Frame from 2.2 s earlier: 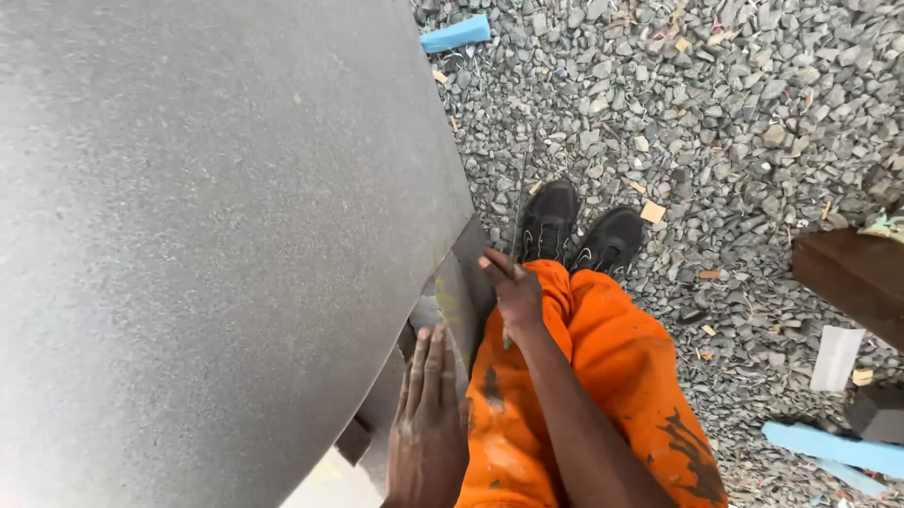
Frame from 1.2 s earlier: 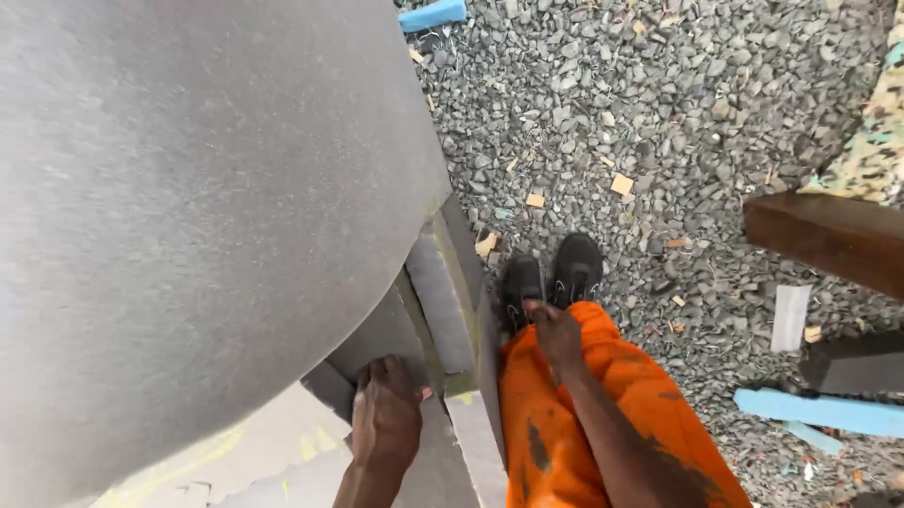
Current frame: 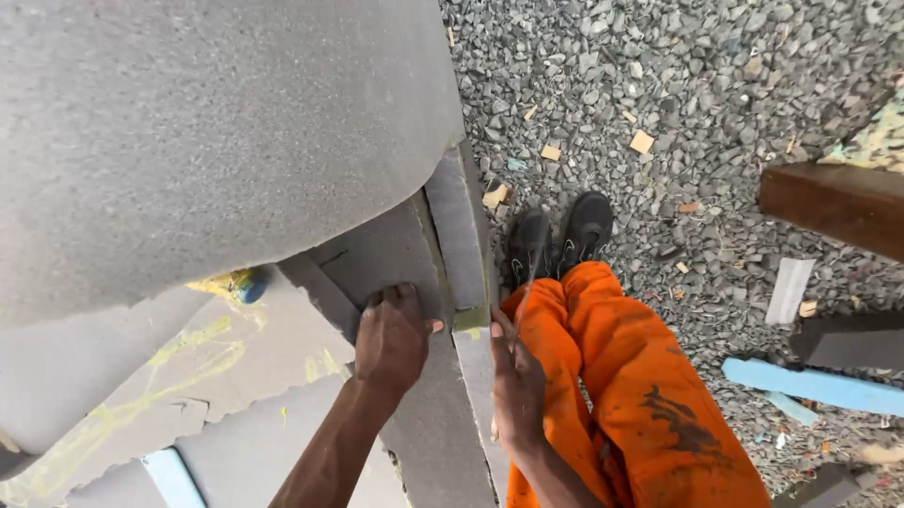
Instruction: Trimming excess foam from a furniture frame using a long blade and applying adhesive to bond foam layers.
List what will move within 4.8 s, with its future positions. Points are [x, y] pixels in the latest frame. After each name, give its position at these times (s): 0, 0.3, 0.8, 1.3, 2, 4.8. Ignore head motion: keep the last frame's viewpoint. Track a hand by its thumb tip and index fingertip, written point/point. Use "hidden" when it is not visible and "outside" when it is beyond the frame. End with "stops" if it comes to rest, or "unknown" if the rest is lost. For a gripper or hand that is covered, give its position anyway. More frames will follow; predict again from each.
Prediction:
long knife with worn handle: [517, 317] [496, 329] [561, 350] [583, 370] [529, 199] [668, 4]
left hand: [421, 322]/[405, 299] [428, 309]/[410, 286] [440, 299]/[439, 288] [285, 416]/[223, 401] [261, 405]/[187, 327] unknown
right hand: [495, 327]/[495, 307] [491, 327]/[482, 312] [531, 338]/[539, 347] [576, 386]/[562, 401] [475, 239]/[506, 194] [639, 12]/outside

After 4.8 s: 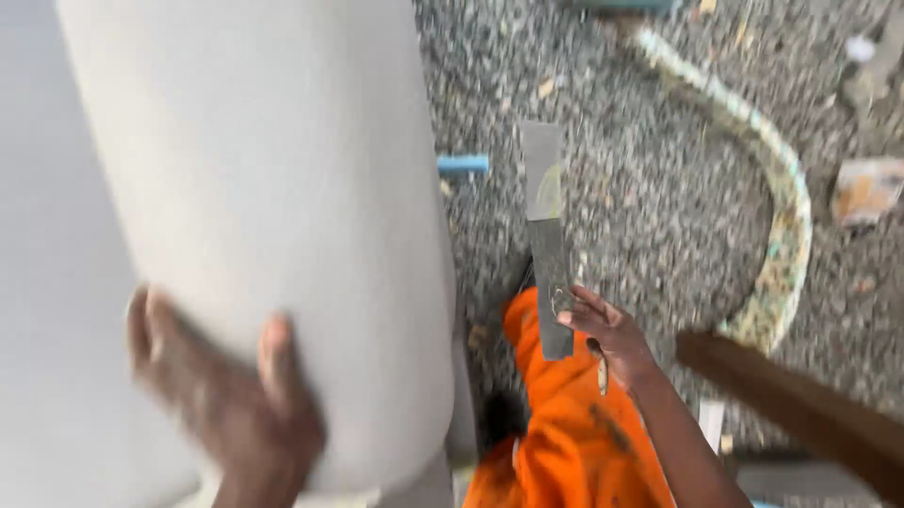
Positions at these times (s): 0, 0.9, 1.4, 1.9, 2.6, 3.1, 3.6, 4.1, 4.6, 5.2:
long knife with worn handle: [582, 308] outside outside [498, 498] outside [510, 496] [513, 503] [518, 473] [507, 487] outside
narrow two-tone grey foam strip: [547, 240] [474, 497] [450, 502] outside outside outside [472, 493] [465, 502] [461, 495] outside
left hand: [277, 324]/[154, 299] [264, 332]/[204, 330] unknown
right hand: [566, 318]/[568, 291] outside outside [467, 491]/[478, 490] outside [470, 494]/[495, 459] [472, 480]/[493, 455] [514, 502]/outside [520, 495]/[516, 493] outside

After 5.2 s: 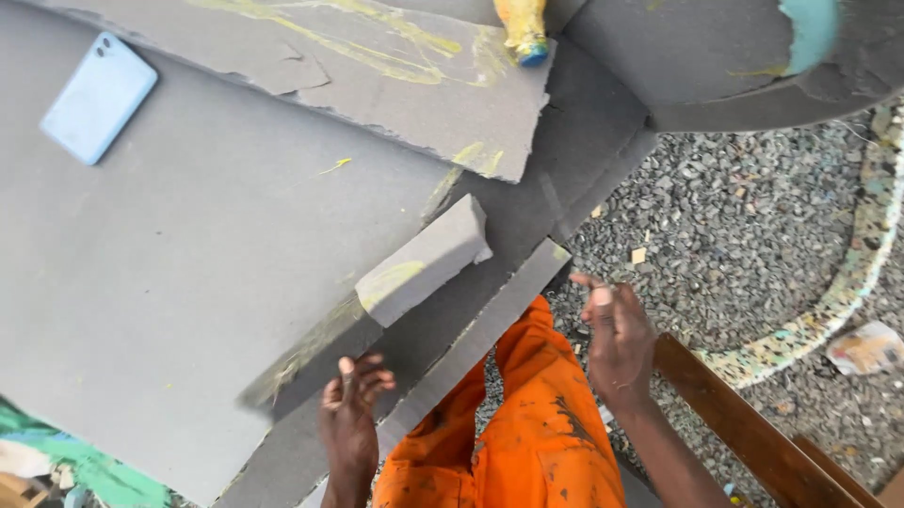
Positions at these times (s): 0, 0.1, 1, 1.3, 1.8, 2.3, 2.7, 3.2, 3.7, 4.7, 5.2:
long knife with worn handle: [572, 247] [530, 271] [496, 257] [493, 250] [481, 239] [491, 248] [497, 254] [514, 272] [526, 280] [490, 227] [290, 149]
narrow two-tone grey foam strip: [370, 308] [369, 296] [397, 309] [404, 300] [412, 323] [410, 322] [413, 326] [413, 326] [405, 325] [395, 315] [410, 313]
yellow glue bottle: [521, 23] [521, 23] [521, 23] [521, 23] [521, 23] [521, 23] [521, 23] [521, 23] [521, 23] [521, 23] [490, 3]
small grey foam offcut: hidden hidden hidden hidden hidden hidden hidden hidden [479, 229] [542, 174] [542, 174]
left hand: [347, 361]/[374, 368] [389, 369]/[406, 382] [450, 269]/[439, 265] [419, 251]/[437, 246] [449, 229]/[478, 214] [447, 223]/[476, 209] [457, 235]/[480, 211] [445, 231]/[481, 212] [437, 234]/[486, 213] [427, 264]/[415, 241] [368, 333]/[362, 328]
right hand: [603, 298]/[578, 278] [555, 312]/[553, 295] [518, 305]/[521, 287] [512, 292]/[518, 279] [502, 272]/[505, 258] [517, 284]/[515, 269] [522, 286]/[521, 275] [554, 320]/[550, 305] [572, 332]/[575, 325] [512, 284]/[512, 268] [447, 29]/[445, 28]

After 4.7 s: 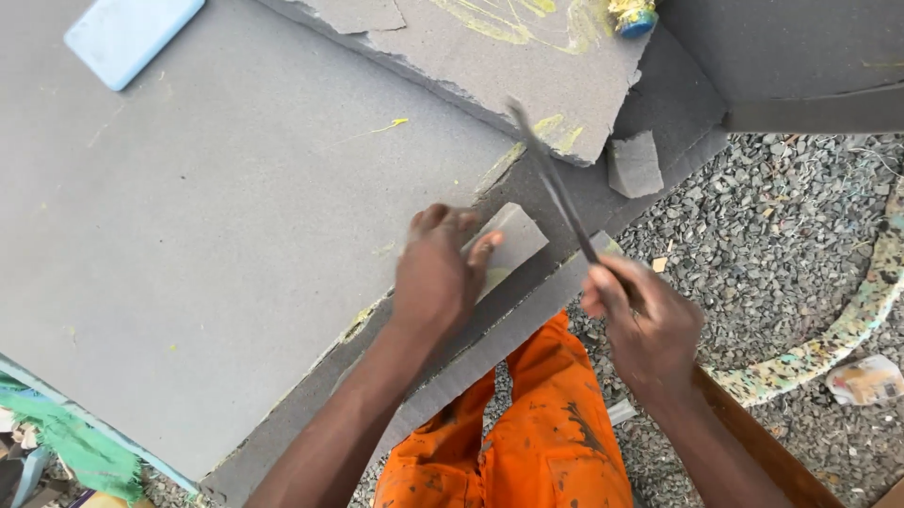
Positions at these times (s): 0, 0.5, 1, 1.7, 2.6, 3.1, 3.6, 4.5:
long knife with worn handle: [568, 212] [362, 99] stops
narrow two-tone grey foam strip: [431, 299] [448, 298] [442, 301] [439, 311] [440, 355] [434, 362] stops
yellow glue bottle: [633, 14] outside [660, 87] [715, 203] [590, 263] [633, 240] [638, 218] [661, 227]
left hand: [494, 244]/[480, 219] [423, 312]/[414, 306] [446, 316]/[443, 313] [302, 448]/[341, 450] [353, 453]/[328, 471] [343, 456]/[319, 475] [344, 456]/[324, 469] [339, 460]/[320, 465]
right hand: [599, 274]/[597, 257] outside unknown

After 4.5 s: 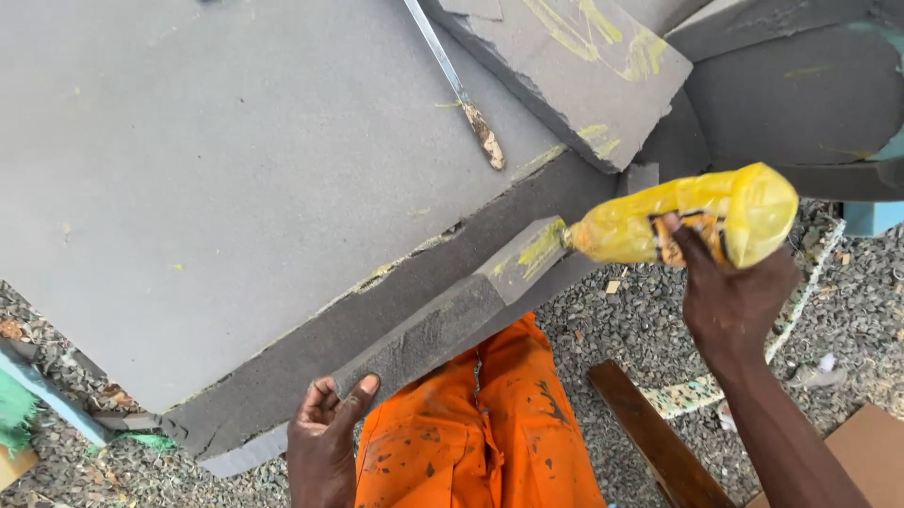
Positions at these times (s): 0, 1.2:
yellow glue bottle: [685, 222] [617, 291]
right hand: [672, 223]/[707, 210] [588, 319]/[659, 281]

